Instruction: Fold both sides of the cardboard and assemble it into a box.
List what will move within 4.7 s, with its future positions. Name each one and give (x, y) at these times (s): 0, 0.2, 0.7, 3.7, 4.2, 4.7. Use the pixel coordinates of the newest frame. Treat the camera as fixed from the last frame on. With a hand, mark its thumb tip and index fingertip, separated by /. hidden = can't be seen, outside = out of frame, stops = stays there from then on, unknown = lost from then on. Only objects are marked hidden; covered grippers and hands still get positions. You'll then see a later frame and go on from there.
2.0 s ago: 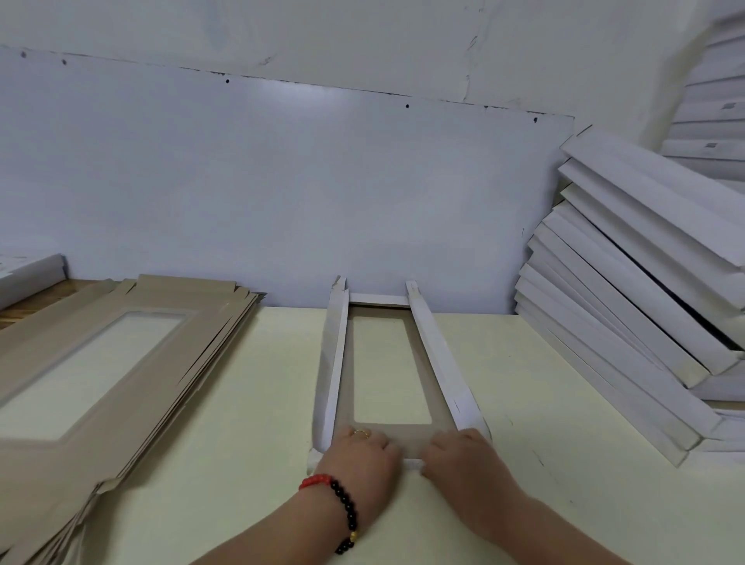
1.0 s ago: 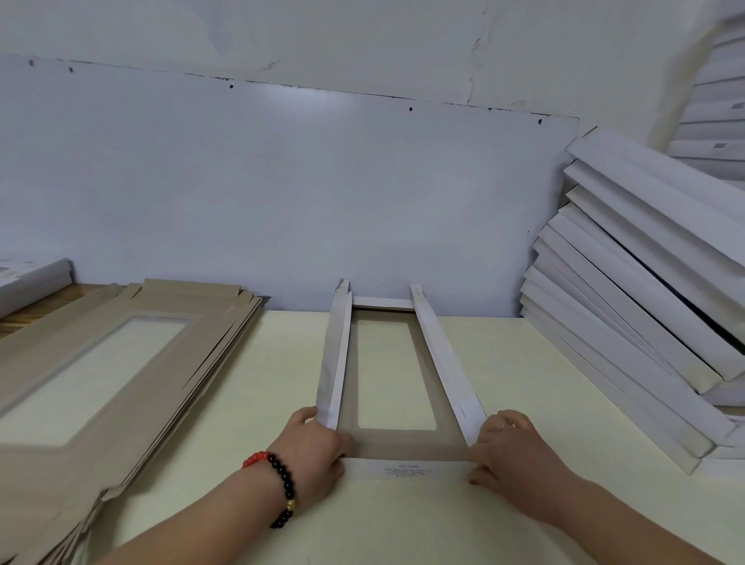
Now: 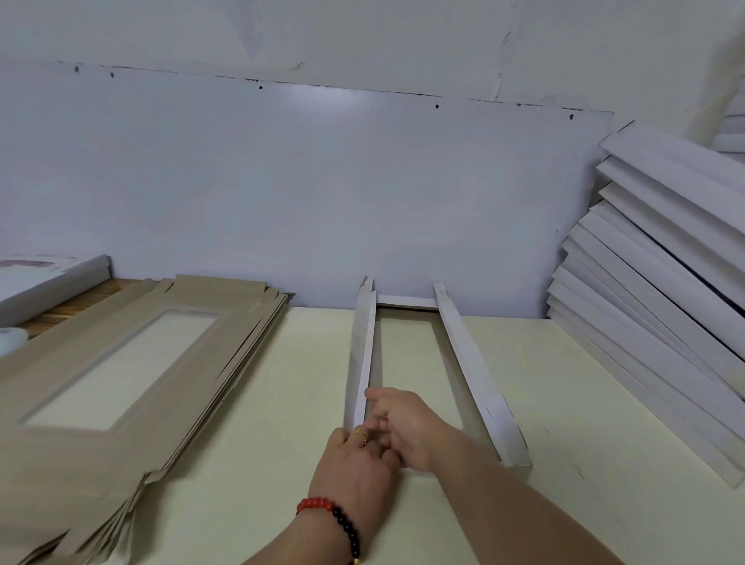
left hand: (382, 456)/(389, 439) (378, 536)/(381, 513) (344, 471)/(347, 466) (522, 441)/(505, 449) unknown
right hand: (379, 420)/(361, 397) (365, 413)/(352, 400) (363, 446)/(337, 447) unknown

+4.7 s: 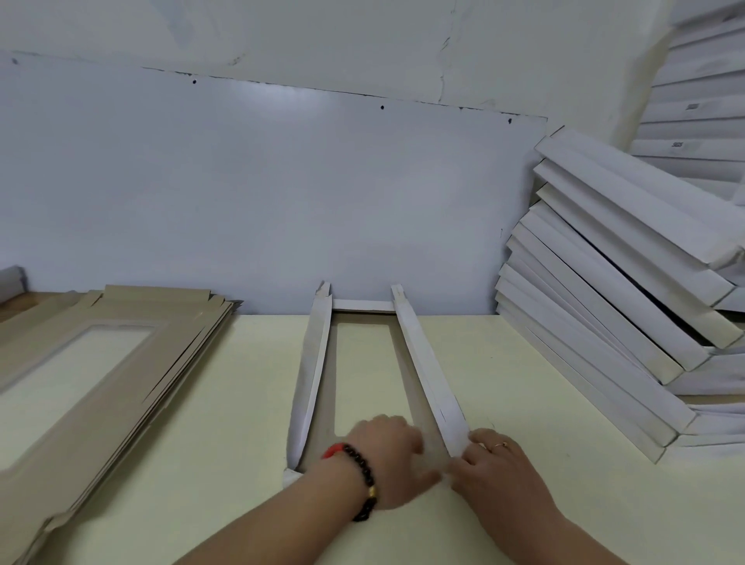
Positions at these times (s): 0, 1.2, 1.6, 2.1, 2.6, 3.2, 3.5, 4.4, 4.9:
white and brown cardboard box with window: (369, 380) (371, 380) (374, 380) (370, 381) (366, 394) (371, 394) (390, 394) (391, 395) (395, 399)
left hand: (441, 466)/(412, 457) (295, 464)/(312, 461) (320, 486)/(330, 463) (286, 450)/(300, 450) (346, 555)/(364, 484) outside/(329, 539) (293, 544)/(305, 508) (336, 422)/(350, 416) (367, 442)/(386, 441)
right hand: (469, 528)/(464, 499) (464, 467)/(451, 464) (464, 463)/(444, 464) (432, 485)/(421, 470) (329, 521)/(317, 487) (408, 445)/(398, 451) (441, 429)/(435, 432) (449, 461)/(446, 464) (444, 463)/(435, 445)

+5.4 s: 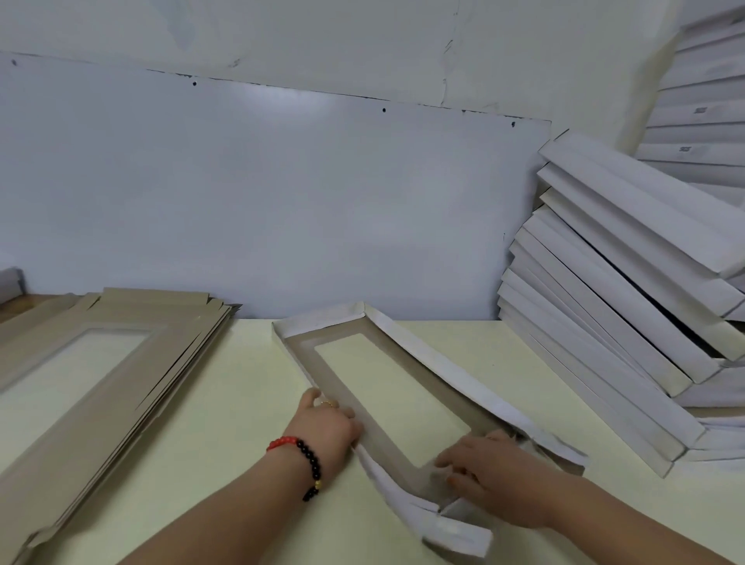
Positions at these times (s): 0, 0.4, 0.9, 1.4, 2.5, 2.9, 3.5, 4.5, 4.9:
white and brown cardboard box with window: (402, 410) (389, 406) (394, 407) (388, 405) (386, 402) (386, 401) (387, 398) stops
left hand: (334, 430)/(348, 431) (314, 429)/(332, 421) (339, 524)/(354, 514) (317, 470)/(336, 472) (360, 481)/(351, 470) (367, 473)/(356, 462) (370, 470)/(355, 463) (325, 455)/(350, 440) (326, 454)/(325, 462)
right hand: (445, 465)/(425, 451) (447, 510)/(428, 482) (460, 559)/(443, 542) (491, 524)/outside (496, 481)/(450, 449) (498, 471)/(496, 471) (470, 455)/(476, 462) (465, 453)/(444, 446) (477, 458)/(454, 455)

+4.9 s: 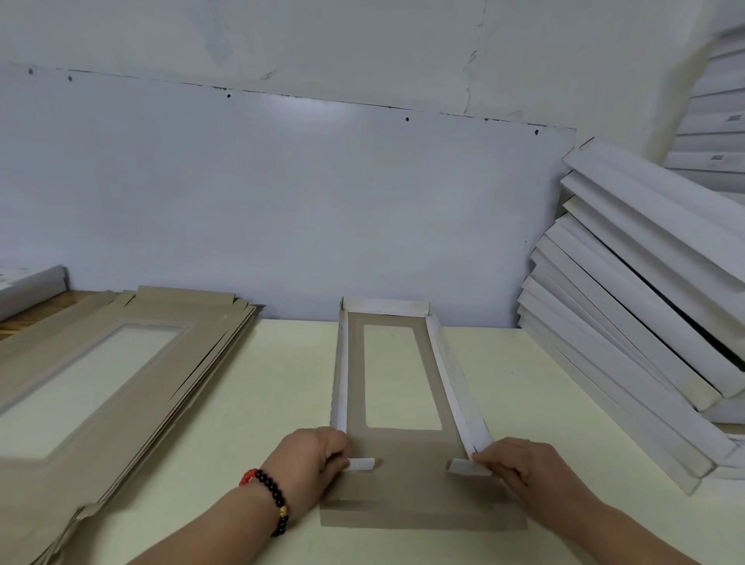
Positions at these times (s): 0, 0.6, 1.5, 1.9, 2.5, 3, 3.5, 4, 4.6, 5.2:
white and brown cardboard box with window: (402, 396) (402, 396) (400, 385) stops
left hand: (345, 451)/(344, 459) (312, 497)/(358, 450) (348, 447)/(334, 461) (352, 432)/(353, 422) (349, 431)/(351, 413) (347, 428)/(344, 415) (351, 428)/(337, 421) (347, 424)/(345, 434) (356, 497)/(375, 480) (359, 451)/(373, 446)
right hand: (494, 463)/(471, 458) (539, 554)/(479, 479) (491, 455)/(506, 473) (489, 436)/(478, 433) (479, 437)/(480, 451) (488, 434)/(512, 456) (493, 440)/(493, 439) (494, 450)/(489, 459) (502, 507)/(484, 487) (462, 450)/(458, 445)

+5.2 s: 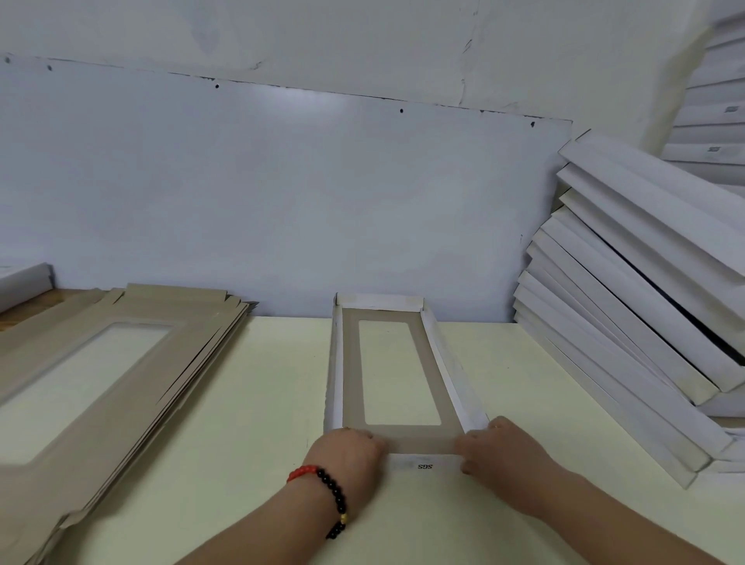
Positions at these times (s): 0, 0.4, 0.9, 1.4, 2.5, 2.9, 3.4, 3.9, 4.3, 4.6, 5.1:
left hand: (355, 450)/(369, 444) (339, 440)/(347, 459) (342, 449)/(354, 446) (342, 470)/(355, 457) (338, 468)/(334, 467) (340, 469)/(335, 469) (338, 463)/(328, 451) (337, 465)/(326, 454) (336, 464)/(326, 455) (339, 460)/(339, 458) (319, 454)/(327, 448)
right hand: (459, 448)/(454, 442) (471, 447)/(471, 449) (426, 461)/(424, 455) (368, 465)/(367, 471) (349, 417)/(339, 423) (342, 453)/(325, 456) (328, 457)/(323, 448) (343, 443)/(328, 449) (341, 436)/(330, 448) (367, 437)/(340, 448) (493, 535)/(479, 502)

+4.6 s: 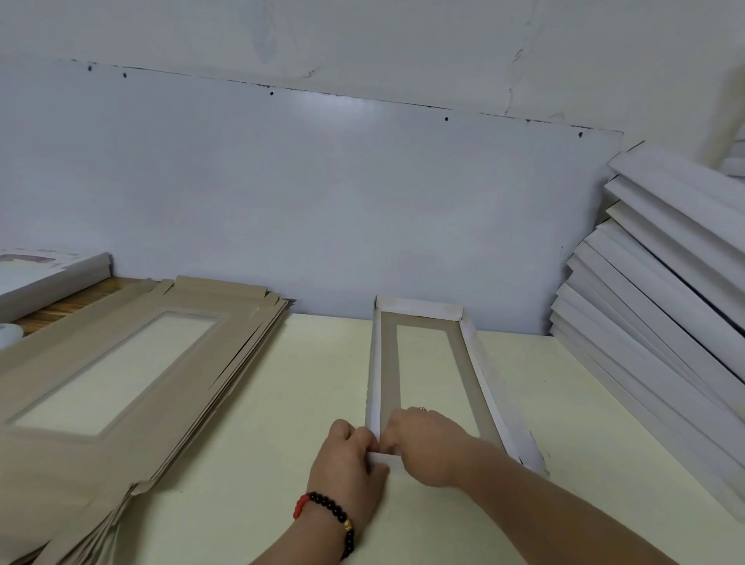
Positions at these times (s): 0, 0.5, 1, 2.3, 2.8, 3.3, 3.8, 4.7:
white and brown cardboard box with window: (434, 383) (436, 385) (407, 388) (403, 387) (403, 386) (403, 387) (405, 388) (420, 387)
left hand: (379, 458)/(379, 455) (359, 450)/(366, 446) (414, 474)/(431, 462) (419, 479)/(431, 467) (425, 481)/(447, 467) (428, 481)/(453, 469) (432, 485)/(453, 473) (389, 496)/(398, 441)
right hand: (406, 438)/(378, 447) (530, 548)/(517, 513) (485, 484)/(445, 467) (446, 475)/(456, 474) (455, 478)/(453, 478) (465, 474)/(457, 484) (476, 472)/(455, 485) (481, 490)/(480, 483)

